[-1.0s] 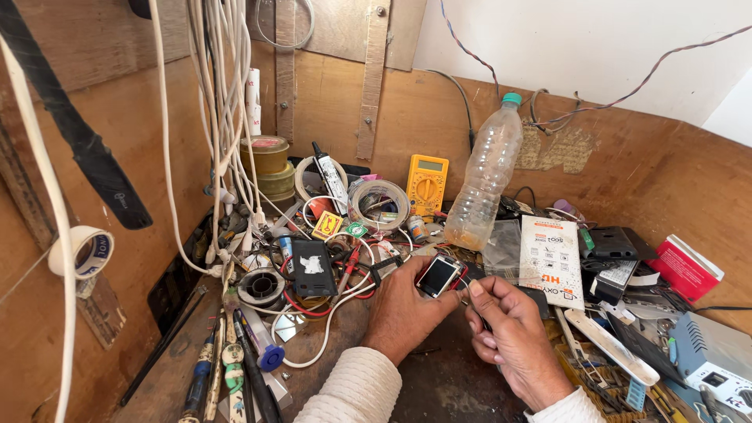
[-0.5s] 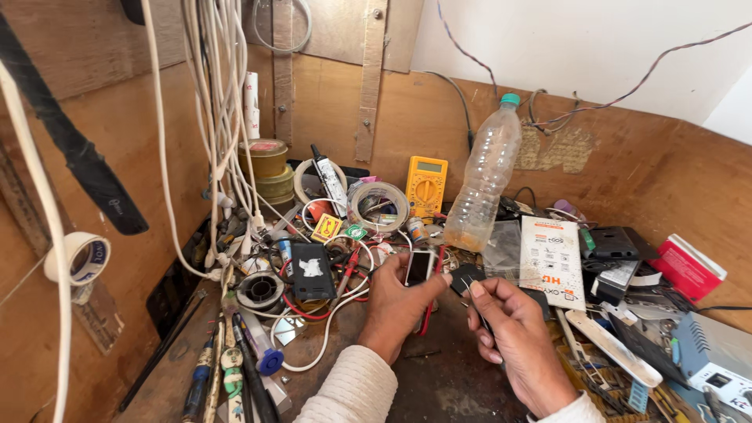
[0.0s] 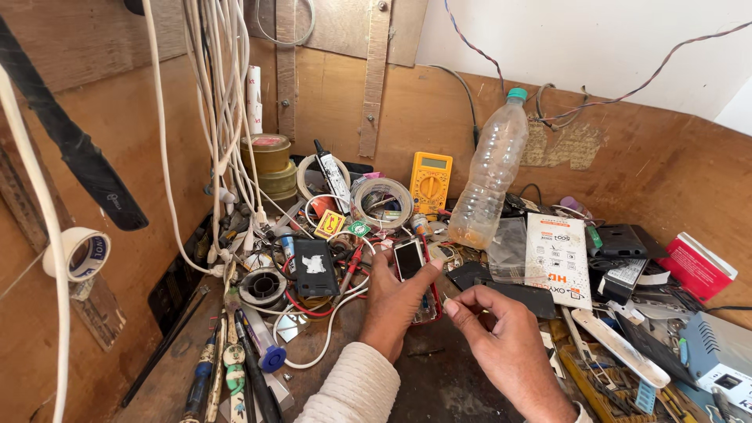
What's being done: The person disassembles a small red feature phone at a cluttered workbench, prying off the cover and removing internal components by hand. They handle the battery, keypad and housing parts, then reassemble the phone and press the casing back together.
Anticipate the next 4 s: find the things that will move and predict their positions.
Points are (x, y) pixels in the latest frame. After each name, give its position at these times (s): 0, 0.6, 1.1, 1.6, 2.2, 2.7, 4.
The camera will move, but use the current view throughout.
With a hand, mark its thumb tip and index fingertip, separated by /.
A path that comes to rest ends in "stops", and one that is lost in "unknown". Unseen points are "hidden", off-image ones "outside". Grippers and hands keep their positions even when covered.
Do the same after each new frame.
small red feature phone: (416, 280) (423, 287) (429, 291) (425, 286) (457, 279) stops
metal tweezers: (454, 307) (450, 311) (461, 323) (490, 320) (506, 339) (510, 319) hidden
left hand: (437, 261)/(406, 250) (406, 247)/(405, 246) (427, 253)/(434, 246) (427, 264)/(423, 253) (440, 258)/(464, 266) (450, 267)/(465, 261) (450, 275)/(462, 262)
right hand: (451, 305)/(456, 313) (449, 315)/(458, 318) (462, 317)/(462, 322) (475, 307)/(474, 325) (488, 300)/(484, 316) (508, 309)/(489, 301) (472, 318)/(473, 323)

